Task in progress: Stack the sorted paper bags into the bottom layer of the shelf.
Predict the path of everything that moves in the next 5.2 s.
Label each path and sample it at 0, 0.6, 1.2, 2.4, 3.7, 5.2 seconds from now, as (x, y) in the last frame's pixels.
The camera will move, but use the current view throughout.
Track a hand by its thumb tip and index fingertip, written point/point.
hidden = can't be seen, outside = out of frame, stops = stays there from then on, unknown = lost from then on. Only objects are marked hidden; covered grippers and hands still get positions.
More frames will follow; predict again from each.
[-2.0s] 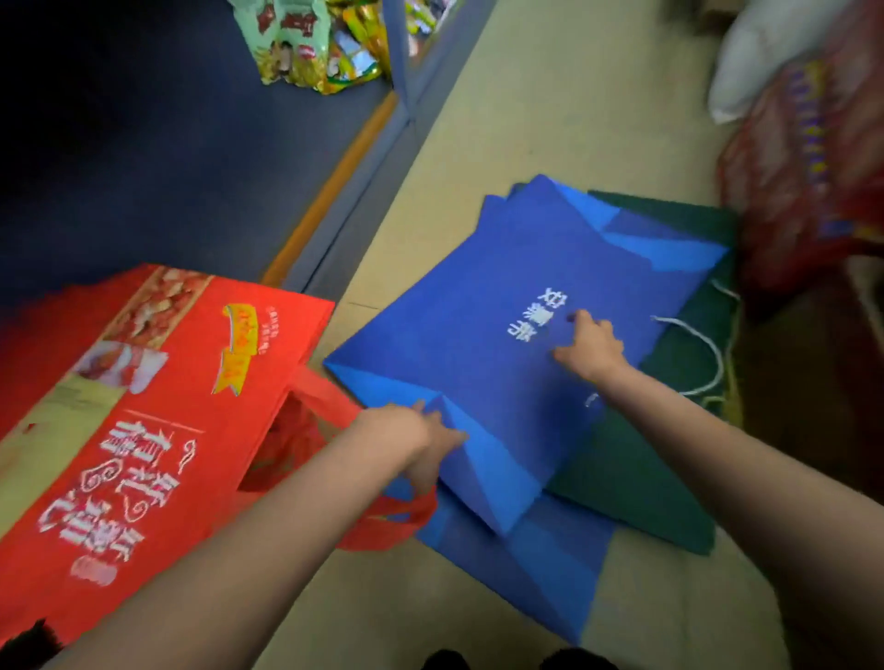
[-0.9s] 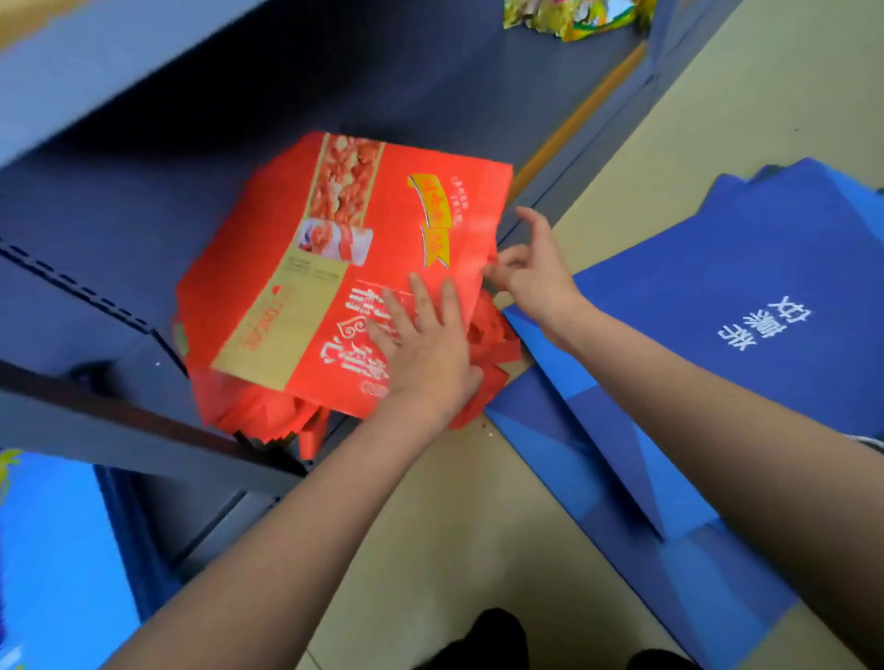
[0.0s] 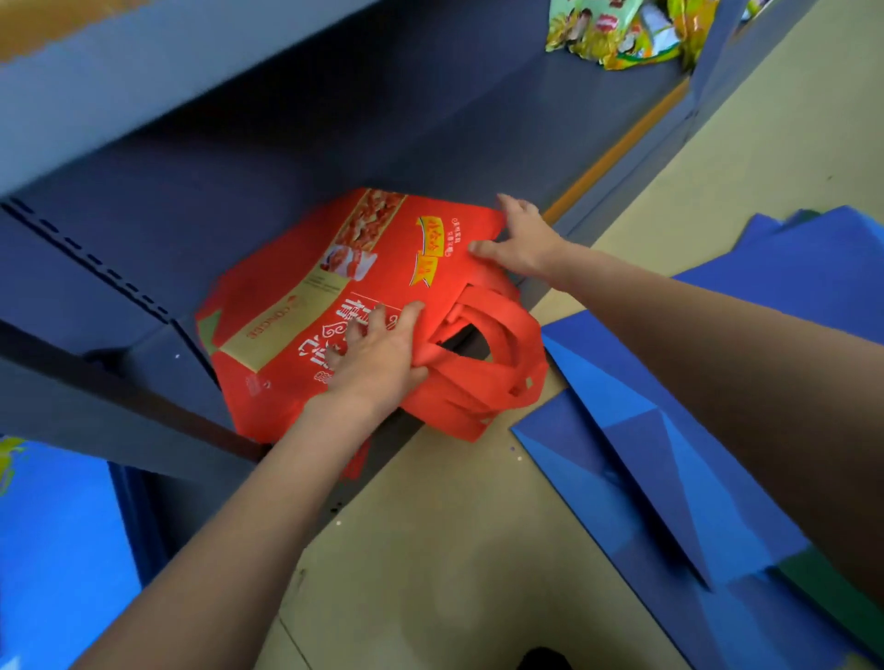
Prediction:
stack of red tote bags: (359, 311) (345, 318) (614, 311) stops
green paper bags with gold stripe: (836, 594) (836, 594) (836, 594) outside outside (860, 300)
blue paper bag with white lettering: (760, 401) (760, 401) (754, 379) (724, 284) (602, 289) hidden
left hand: (419, 369)/(419, 297) (422, 360)/(388, 286) (656, 527)/(744, 460) (775, 438)/(811, 368) (723, 438)/(706, 372) (640, 364)/(602, 316)
right hand: (463, 248)/(498, 195) (489, 267)/(488, 239) (865, 507)/outside outside outside outside

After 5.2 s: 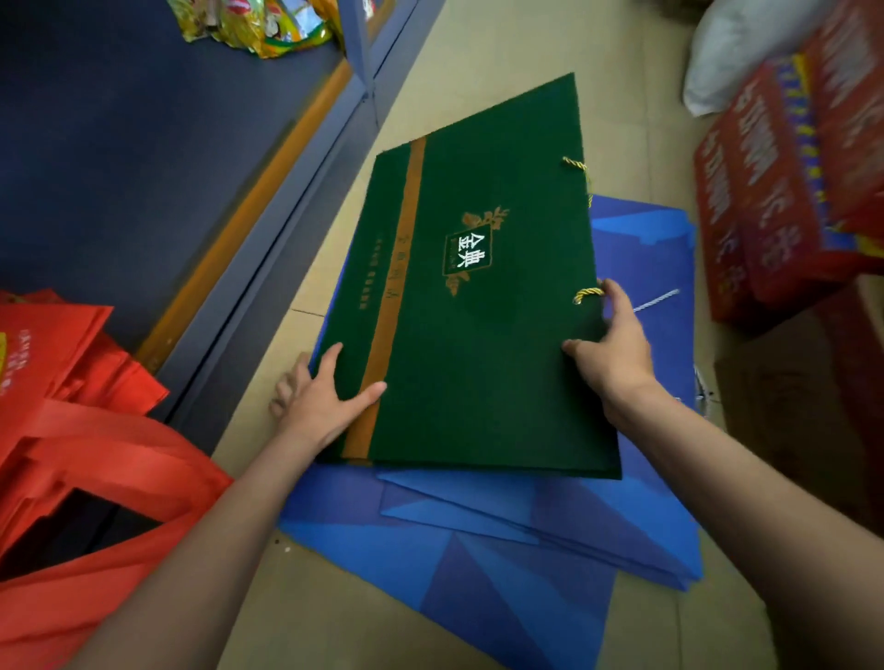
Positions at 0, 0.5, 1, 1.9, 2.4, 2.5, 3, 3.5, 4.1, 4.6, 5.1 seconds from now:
green paper bags with gold stripe: (470, 297) (532, 354) (514, 350) (407, 326) (502, 318) (537, 341) (464, 308) (418, 299) (505, 317) (569, 251) (539, 370)
left hand: (380, 383)/(333, 341) (453, 411)/(386, 356) (415, 393)/(358, 362) (212, 333)/(215, 307) (364, 381)/(326, 367) (410, 412)/(367, 384) (339, 379)/(297, 372) (268, 329)/(232, 325) (381, 373)/(330, 388) (405, 346)/(348, 332) (413, 416)/(360, 385)
right hand: (573, 341)/(595, 276) (623, 465)/(689, 399) (603, 439)/(648, 397) (499, 411)/(521, 370) (617, 367)/(651, 318) (649, 401)/(682, 360) (536, 394)/(573, 352) (486, 386)/(523, 343) (599, 342)/(645, 297) (674, 367)/(712, 326) (596, 471)/(668, 411)

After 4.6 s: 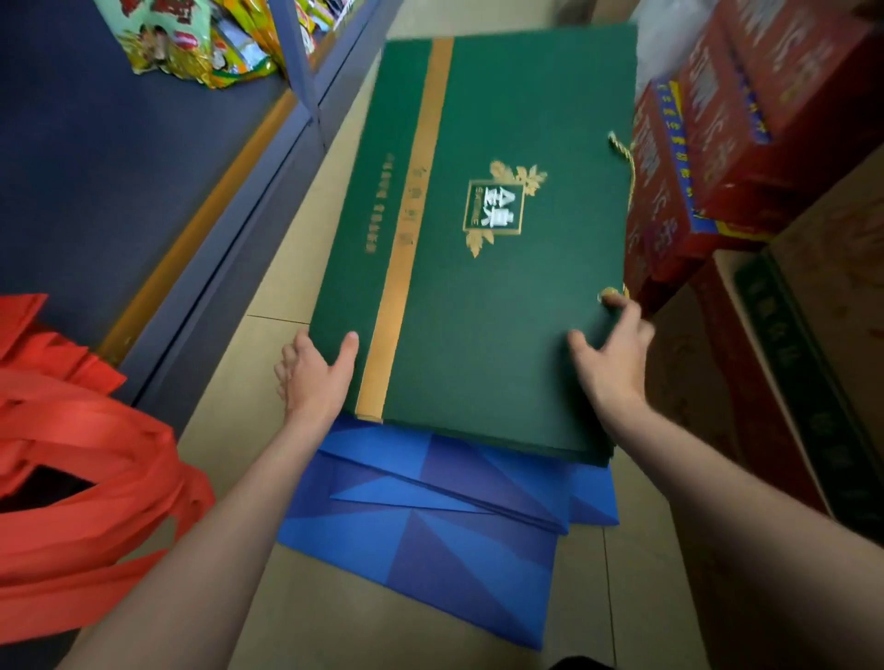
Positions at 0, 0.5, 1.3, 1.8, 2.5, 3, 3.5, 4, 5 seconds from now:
green paper bags with gold stripe: (483, 242) (474, 350) (443, 336) (433, 323) (443, 140) (446, 197) (467, 188) (480, 76) (403, 205)
stack of blue paper bags: (449, 504) (449, 504) (435, 528) (437, 466) (429, 375) hidden hidden hidden hidden
left hand: (349, 333)/(298, 326) (363, 400)/(314, 378) (358, 405)/(295, 384) (348, 309)/(299, 326) (286, 177)/(275, 199) (298, 117)/(150, 6) (297, 107)/(144, 26) (329, 47)/outside (294, 147)/(218, 96)
right hand: (575, 332)/(603, 296) (527, 434)/(587, 378) (504, 387)/(565, 336) (493, 326)/(534, 289) (548, 203)/(617, 148) (557, 147)/(682, 33) (583, 125)/outside (607, 56)/outside (460, 124)/(529, 77)

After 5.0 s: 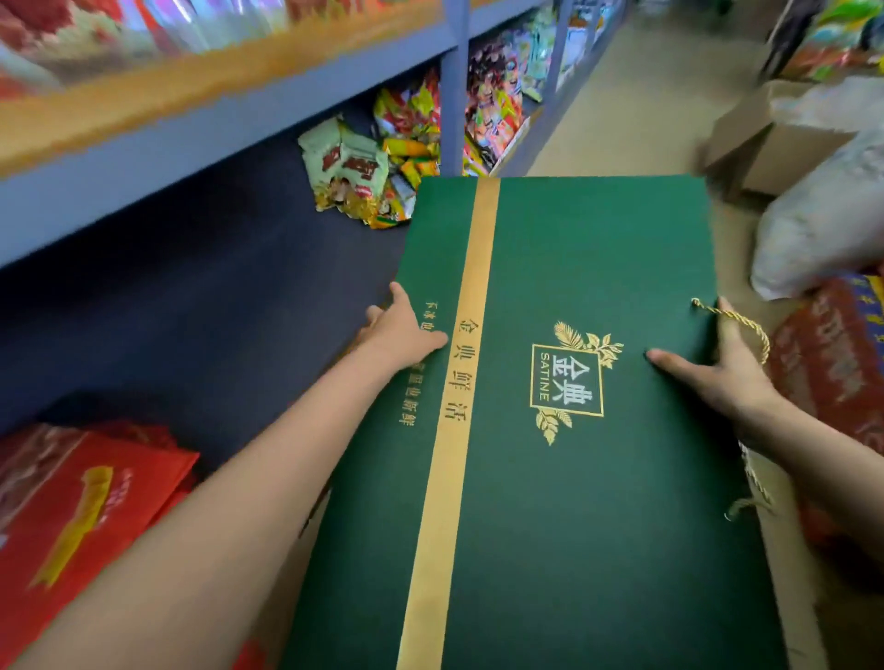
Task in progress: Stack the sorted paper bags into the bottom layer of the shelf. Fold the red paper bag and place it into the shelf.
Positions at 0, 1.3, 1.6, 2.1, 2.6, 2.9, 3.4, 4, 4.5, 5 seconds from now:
stack of red tote bags: (69, 518) (69, 518) (69, 518) (69, 518) (69, 518) (69, 518) outside outside outside outside
green paper bags with gold stripe: (546, 407) (320, 370) (327, 343) (298, 315) (293, 318) (286, 312) (255, 319) (224, 337) stops
stack of blue paper bags: hidden (443, 492) (440, 444) (361, 374) (353, 389) (329, 383) (311, 364) (293, 401) stops
left hand: (445, 331)/(387, 276) (467, 499)/(405, 398) (451, 482)/(409, 372) (302, 472)/(250, 395) (318, 481)/(254, 398) (285, 460)/(236, 393) (159, 498)/(113, 466) outside outside outside
right hand: (631, 345)/(711, 292) (406, 349)/(446, 296) (416, 335)/(440, 283) (386, 332)/(400, 289) (387, 382)/(301, 337) (365, 363)/(293, 323) (252, 480)/(170, 425) (71, 597)/(23, 513) (171, 626)/(61, 557) (142, 550)/(53, 499)

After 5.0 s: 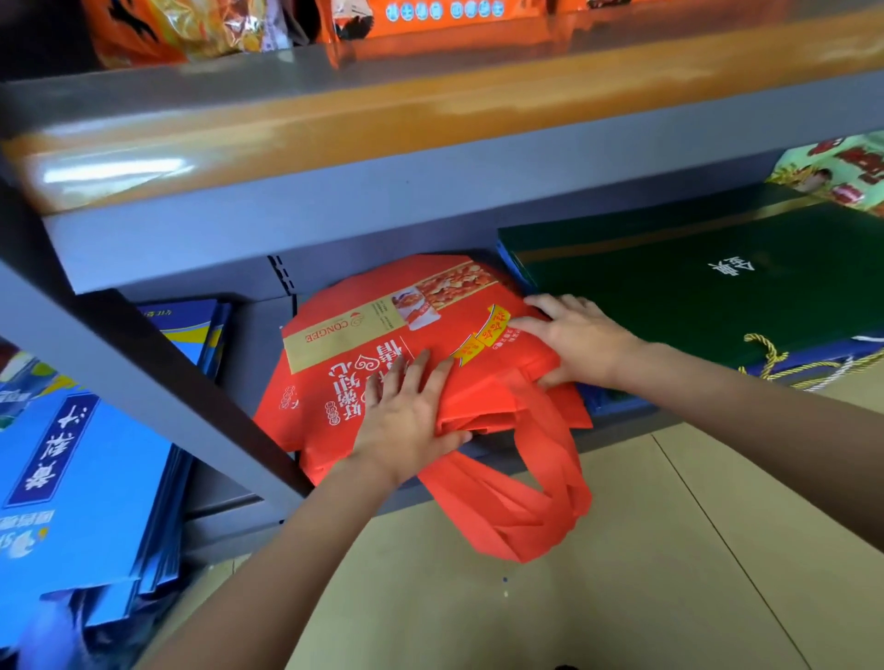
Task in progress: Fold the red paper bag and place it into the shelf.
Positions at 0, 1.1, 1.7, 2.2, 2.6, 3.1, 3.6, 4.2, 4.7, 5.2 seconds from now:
green paper bags with gold stripe: (711, 276) (711, 276) (711, 276) (730, 271) (782, 260) (850, 249) (831, 257) (835, 245) (864, 254) (834, 261)
stack of blue paper bags: (773, 373) (773, 373) (773, 373) (715, 375) (811, 351) outside (863, 335) (875, 344) outside outside
left hand: (471, 429)/(450, 347) (392, 475)/(346, 366) (469, 425)/(472, 360) (681, 363)/(669, 318) (718, 383)/(712, 320) (746, 368)/(710, 318) (741, 344)/(712, 333) (758, 341)/(718, 308) (752, 373)/(704, 327) (756, 357)/(706, 334)
right hand: (533, 385)/(506, 315) (470, 417)/(433, 351) (543, 390)/(518, 338) (709, 371)/(683, 309) (802, 360)/(746, 301) (819, 356)/(755, 301) (829, 353)/(758, 297) (764, 337)/(750, 322) (810, 373)/(775, 336) (841, 305)/(844, 307)

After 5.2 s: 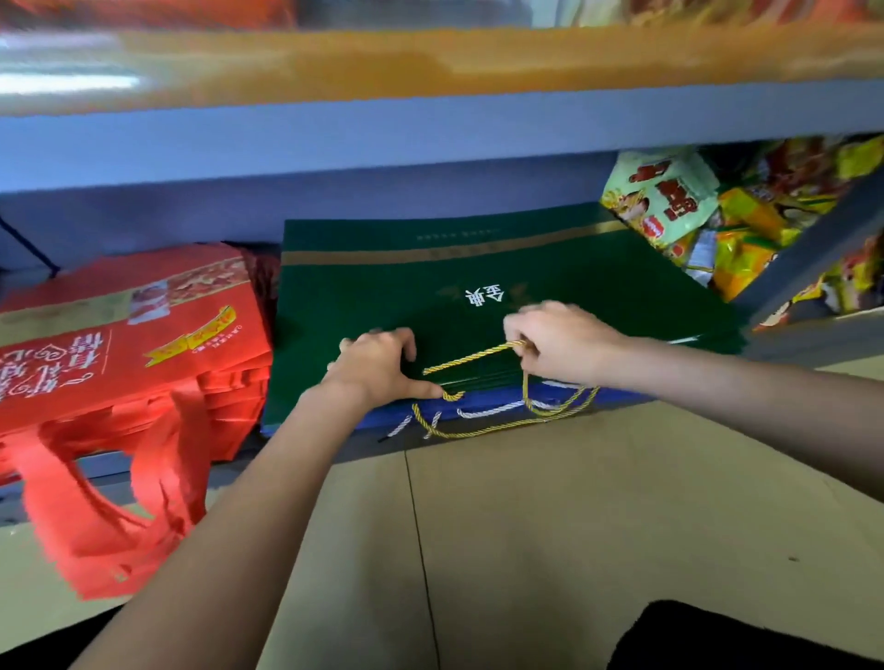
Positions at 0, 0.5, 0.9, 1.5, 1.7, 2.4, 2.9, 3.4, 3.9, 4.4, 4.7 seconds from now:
green paper bags with gold stripe: (483, 304) (492, 296) (498, 289) (507, 273) (506, 272) (505, 271) (503, 274) (503, 261) (498, 293) stops
left hand: (443, 391)/(409, 361) (446, 376)/(415, 356) (442, 361)/(434, 350) (412, 276)/(419, 263) (413, 286)/(421, 275) (409, 286)/(440, 289) (426, 290)/(452, 286) (419, 250)/(415, 209) (469, 390)/(450, 326) (441, 374)/(442, 294) (448, 402)/(451, 319)
right hand: (526, 348)/(521, 350) (585, 268)/(592, 264) (599, 234)/(604, 234) (563, 317)/(521, 291) (567, 311)/(536, 301) (587, 282)/(582, 262) (579, 250)/(579, 242) (576, 210)/(581, 208) (579, 357)/(562, 302) (589, 285)/(581, 238) (585, 316)/(576, 282)

